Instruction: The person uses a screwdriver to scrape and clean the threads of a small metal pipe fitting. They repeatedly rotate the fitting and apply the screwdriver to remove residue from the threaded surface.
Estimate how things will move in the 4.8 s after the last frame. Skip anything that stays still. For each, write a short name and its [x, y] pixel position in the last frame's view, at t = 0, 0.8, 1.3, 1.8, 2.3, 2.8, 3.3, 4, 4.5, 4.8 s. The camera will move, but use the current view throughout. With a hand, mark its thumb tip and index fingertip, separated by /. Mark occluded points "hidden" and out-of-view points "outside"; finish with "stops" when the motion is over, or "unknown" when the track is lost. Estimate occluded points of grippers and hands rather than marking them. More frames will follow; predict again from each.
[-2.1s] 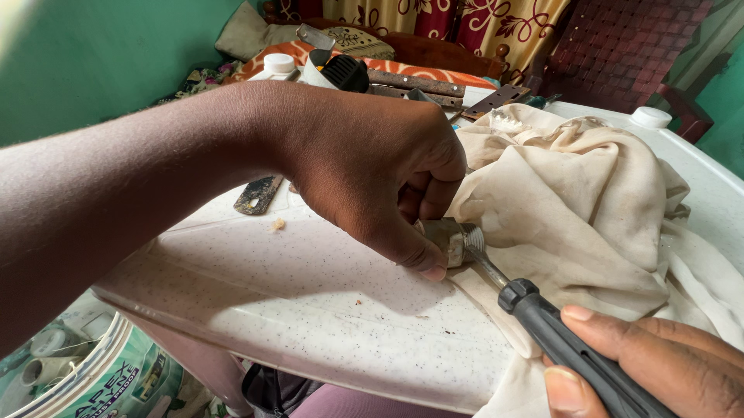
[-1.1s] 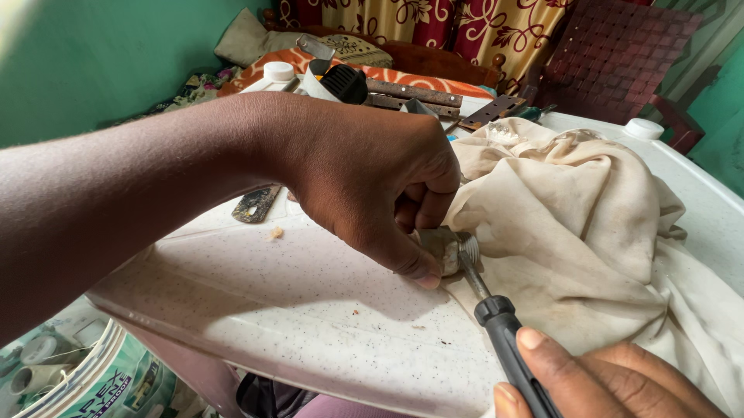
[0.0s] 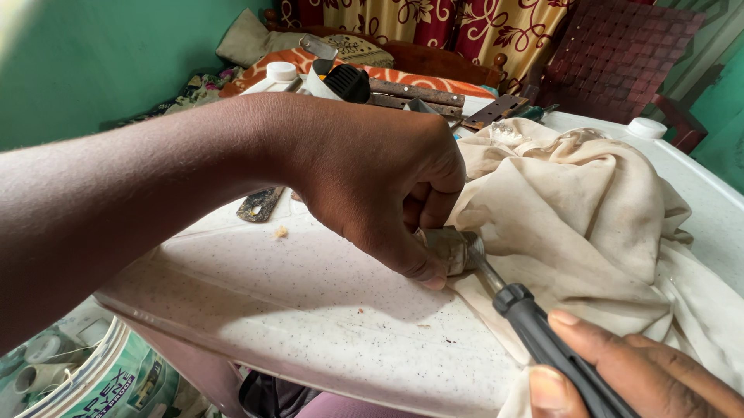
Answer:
black-handled flat screwdriver: [541, 337] [528, 333] [553, 338] [551, 319] [571, 339] [618, 273] [682, 280] [634, 256] [626, 270] [623, 271]
small threaded pipe fitting: [450, 251] [451, 249] [452, 251] [454, 252] [450, 244] [472, 236] [472, 257] [481, 275] stops
left hand: [432, 292]/[408, 247] [427, 288]/[402, 244] [428, 289]/[407, 250] [430, 291]/[408, 247] [440, 247]/[427, 244] [446, 254]/[448, 210] [455, 266]/[455, 248] [464, 288]/[475, 275] [464, 288]/[455, 275] [463, 290]/[448, 278]
right hand: [539, 357]/[567, 314] [521, 355]/[554, 313] [556, 356]/[571, 314] [562, 358]/[590, 309] [627, 345]/[578, 320] [718, 290]/[615, 252] [723, 267]/[673, 255] [656, 231]/[622, 245] [654, 244]/[625, 258] [635, 248]/[622, 260]

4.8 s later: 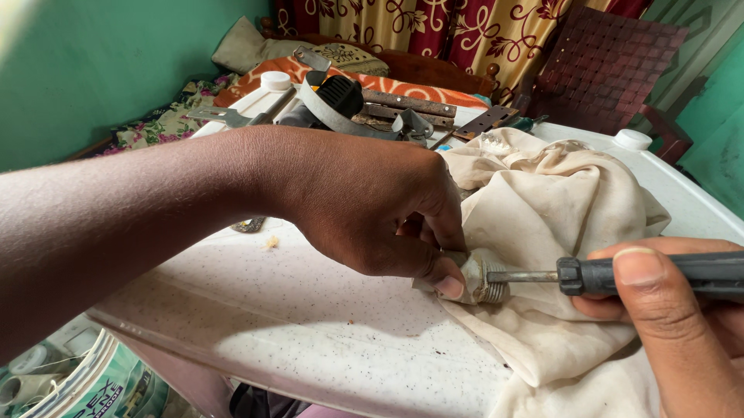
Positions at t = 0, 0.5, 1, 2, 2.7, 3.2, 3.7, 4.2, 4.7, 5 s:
black-handled flat screwdriver: [609, 276] [593, 292] [601, 272] [608, 285] [612, 294] [606, 302] [605, 265] [608, 263] [607, 286] [607, 289]
left hand: [454, 295]/[439, 283] [449, 303]/[441, 285] [445, 304]/[436, 286] [445, 310]/[432, 291] [448, 309]/[442, 293] [450, 308]/[431, 292] [450, 308]/[436, 293] [446, 310]/[439, 291] [452, 303]/[448, 289] [450, 303]/[441, 291]
right hand: [619, 254]/[608, 265] [610, 274]/[617, 283] [611, 247]/[593, 279] [621, 249]/[597, 278] [629, 265]/[604, 290] [633, 278]/[620, 285] [638, 233]/[662, 222] [641, 238]/[642, 233] [616, 268]/[600, 272] [614, 278]/[609, 270]

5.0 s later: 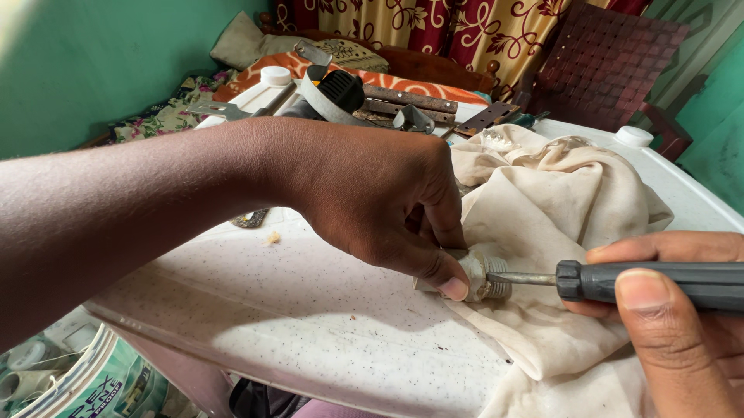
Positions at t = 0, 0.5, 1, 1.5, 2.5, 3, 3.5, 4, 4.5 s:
black-handled flat screwdriver: [609, 282] [619, 296] [609, 295] [597, 286] [603, 270] [611, 271] [608, 270] [631, 265] [650, 283]
left hand: [452, 296]/[442, 285] [455, 297]/[449, 282] [455, 297]/[431, 286] [458, 292]/[431, 284] [457, 293]/[425, 283] [457, 298]/[436, 286] [458, 292]/[444, 283] [453, 290]/[444, 279] [443, 320]/[468, 264]
right hand: [616, 271]/[611, 264] [638, 280]/[624, 272] [625, 270]/[616, 271] [614, 257]/[609, 278] [608, 250]/[607, 254] [627, 250]/[617, 251] [625, 253]/[612, 256] [664, 250]/[636, 248] [611, 294]/[678, 267]

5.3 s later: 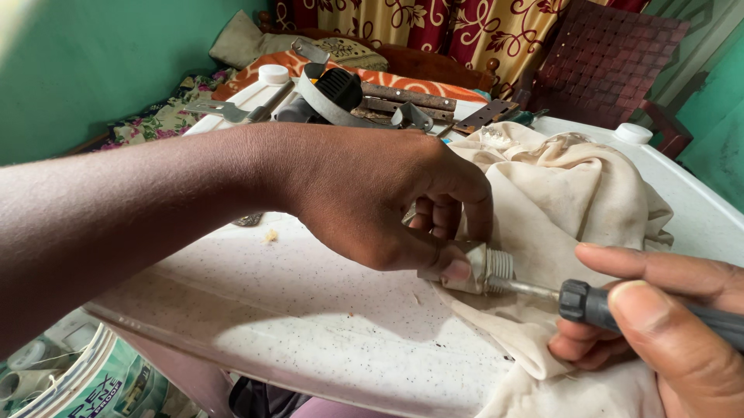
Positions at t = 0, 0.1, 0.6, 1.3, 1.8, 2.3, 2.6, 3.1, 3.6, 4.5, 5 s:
black-handled flat screwdriver: [607, 310] [600, 298] [622, 305] [601, 316] [606, 317] [598, 302] [596, 317] [606, 303] [610, 312] [605, 346] [601, 369]
left hand: [461, 286]/[471, 253] [462, 281]/[472, 253] [450, 319]/[465, 254] [451, 307]/[456, 266] [451, 306]/[464, 269] [451, 303]/[468, 270] [447, 299]/[467, 264] [451, 300]/[460, 264] [463, 306]/[451, 261] [473, 307]/[457, 270] [473, 303]/[453, 265]
right hand: [629, 291]/[595, 262] [626, 290]/[593, 262] [624, 303]/[615, 280] [592, 283]/[580, 318] [589, 287]/[582, 328] [614, 289]/[598, 289] [606, 296]/[599, 296] [622, 295]/[607, 276] [603, 283]/[593, 308] [585, 328]/[599, 314] [591, 356]/[592, 345]

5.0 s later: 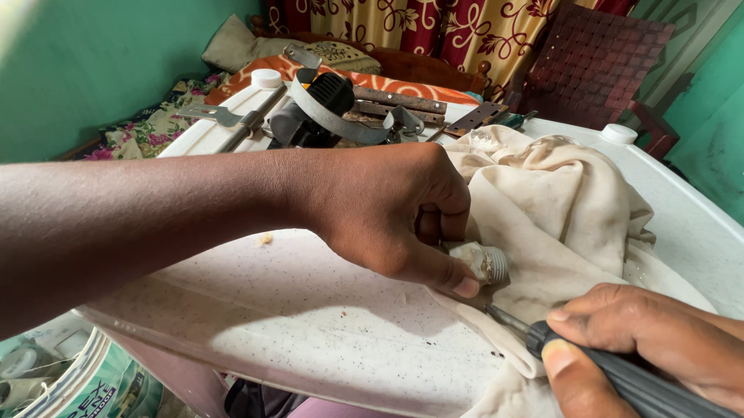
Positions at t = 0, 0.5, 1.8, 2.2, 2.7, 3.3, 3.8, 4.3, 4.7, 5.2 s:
black-handled flat screwdriver: [585, 362] [610, 322] [616, 319] [610, 323] [619, 297] [637, 293] [632, 305] [634, 305] [626, 320] [669, 315]
small threaded pipe fitting: [473, 262] [475, 264] [475, 265] [474, 265] [472, 264] [487, 280] [485, 287] stops
left hand: [461, 300]/[442, 264] [461, 299]/[449, 265] [461, 300]/[449, 264] [461, 300]/[451, 264] [458, 295]/[448, 264] [469, 318]/[462, 279] [478, 332]/[458, 290] stops
right hand: [575, 350]/[576, 340] [595, 316]/[595, 271] [614, 312]/[575, 283] [608, 330]/[594, 286] [606, 289]/[604, 244] [559, 297]/[564, 265] [580, 281]/[531, 295] [582, 284]/[534, 300] [581, 286]/[542, 303] [538, 312]/[623, 271]

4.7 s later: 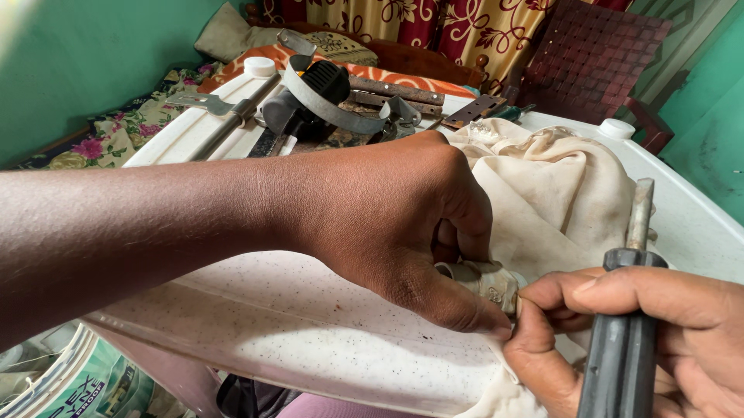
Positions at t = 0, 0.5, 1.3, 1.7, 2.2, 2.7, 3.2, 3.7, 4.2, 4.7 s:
black-handled flat screwdriver: [628, 316] [674, 312] [644, 318] [645, 325] [661, 316] [655, 294] [627, 315] [619, 319] [617, 321] [609, 322]
small threaded pipe fitting: [486, 286] [487, 287] [483, 285] [484, 287] [486, 287] [479, 279] [475, 276] [477, 271] [477, 271] [464, 269]
left hand: [475, 336]/[454, 285] [475, 333]/[455, 287] [474, 336]/[455, 286] [471, 340]/[447, 287] [473, 338]/[454, 284] [459, 314]/[452, 270] [455, 298]/[460, 266] [458, 280]/[464, 261] [472, 284]/[457, 263] [480, 257]/[448, 260]
right hand: [582, 282]/[543, 299] [539, 308]/[627, 266] [602, 287]/[548, 294] [600, 286]/[547, 301] [577, 316]/[582, 276] [687, 268]/[651, 242] [679, 293]/[601, 273] [657, 302]/[633, 281] [647, 307]/[622, 288] [632, 310]/[616, 292]

